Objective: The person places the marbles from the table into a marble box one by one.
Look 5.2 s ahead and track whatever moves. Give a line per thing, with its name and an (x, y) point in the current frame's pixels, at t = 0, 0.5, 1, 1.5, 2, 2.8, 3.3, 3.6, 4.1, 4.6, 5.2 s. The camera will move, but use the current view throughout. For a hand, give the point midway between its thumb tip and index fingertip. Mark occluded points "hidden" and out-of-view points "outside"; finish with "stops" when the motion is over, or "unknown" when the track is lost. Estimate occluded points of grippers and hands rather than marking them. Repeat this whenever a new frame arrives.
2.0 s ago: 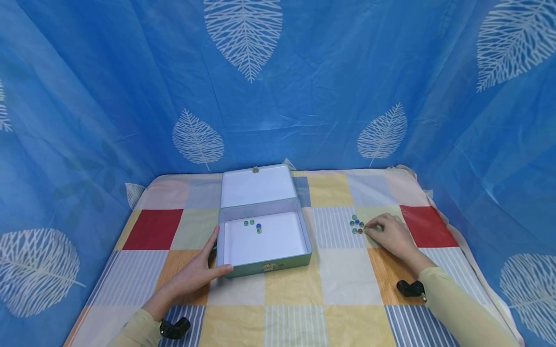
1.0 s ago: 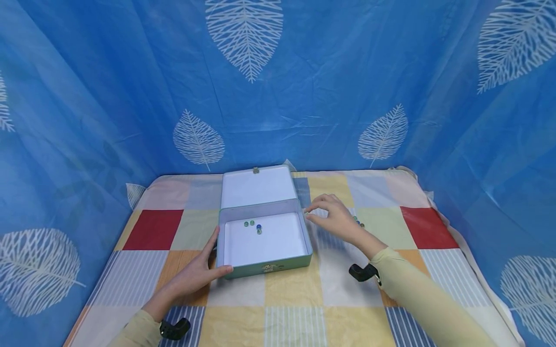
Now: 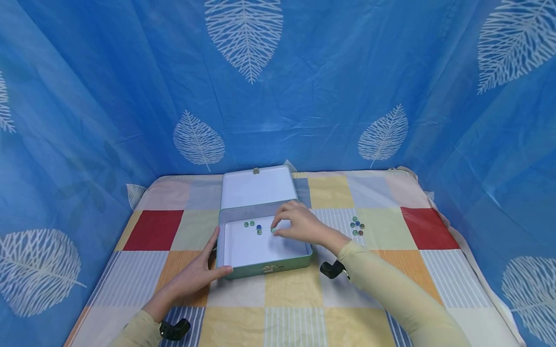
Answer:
green glass marble: (274, 231) (265, 245) stops
right hand: (275, 234) (277, 228) (304, 213) (346, 212) (365, 221) (365, 226) stops

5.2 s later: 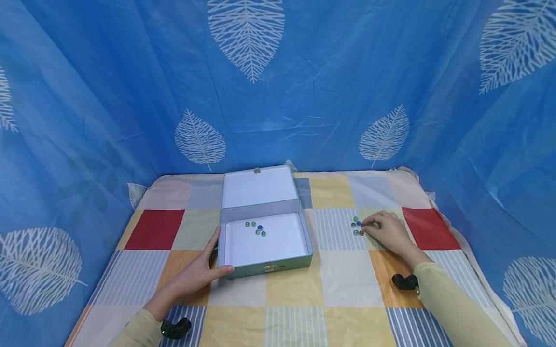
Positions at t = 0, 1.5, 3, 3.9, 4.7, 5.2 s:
brownish-green glass marble: (363, 227) (286, 224) (265, 229) stops
right hand: (366, 228) (287, 227) (318, 215) (365, 228) (363, 234) (363, 235)

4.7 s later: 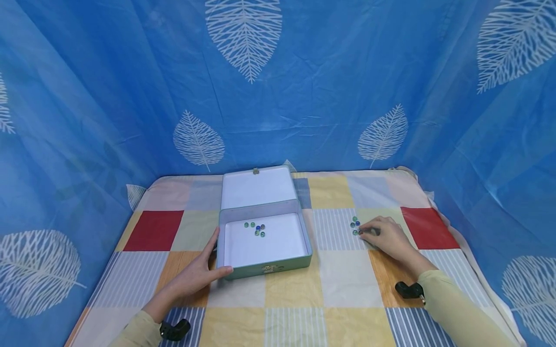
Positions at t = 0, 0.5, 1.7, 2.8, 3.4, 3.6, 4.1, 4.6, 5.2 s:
red glass marble: (361, 232) (361, 232) (360, 233) (319, 216) (289, 220) (285, 222) (278, 228) (266, 230) (266, 230)
right hand: (363, 234) (363, 234) (364, 236) (320, 218) (290, 223) (286, 225) (278, 229) (281, 223) (306, 209)

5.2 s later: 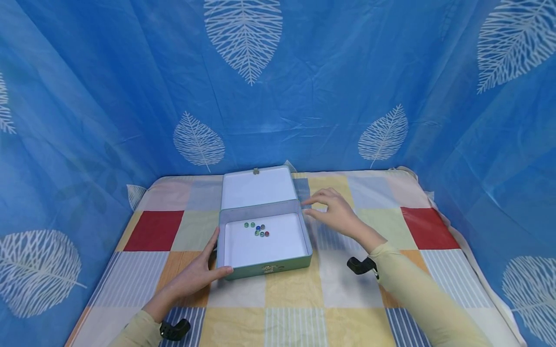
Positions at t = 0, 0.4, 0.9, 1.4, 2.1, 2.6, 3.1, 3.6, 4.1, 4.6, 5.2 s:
green glass marble: (355, 232) (355, 232) (355, 232) (355, 232) (355, 232) (355, 231) (355, 231) (355, 232) (355, 231) (346, 222) (307, 220)
right hand: (306, 209) (329, 205) (350, 205) (360, 212) (362, 229) (360, 233) (358, 233) (358, 233) (359, 234) (348, 224) (308, 221)

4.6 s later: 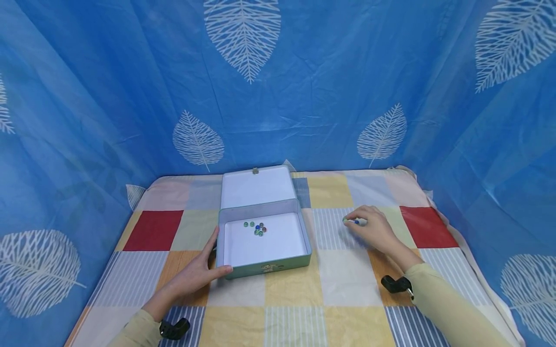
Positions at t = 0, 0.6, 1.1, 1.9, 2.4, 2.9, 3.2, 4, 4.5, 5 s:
green glass marble: (345, 221) (306, 218) (281, 222) (264, 235) stops
right hand: (347, 223) (308, 220) (282, 225) (274, 228) (281, 218) (302, 206) (321, 201) (353, 208) (360, 222) (361, 223)

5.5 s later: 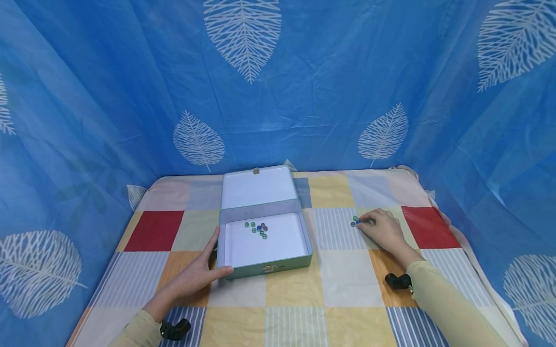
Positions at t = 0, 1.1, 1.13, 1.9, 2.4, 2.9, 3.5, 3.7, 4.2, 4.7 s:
blue glass marble: (358, 222) (359, 222) (359, 222) (359, 222) (358, 222) (360, 218) (330, 211) (314, 213) (285, 221) (272, 229)
right hand: (362, 224) (362, 224) (362, 224) (362, 224) (362, 225) (364, 221) (331, 212) (316, 214) (287, 223) (274, 231)

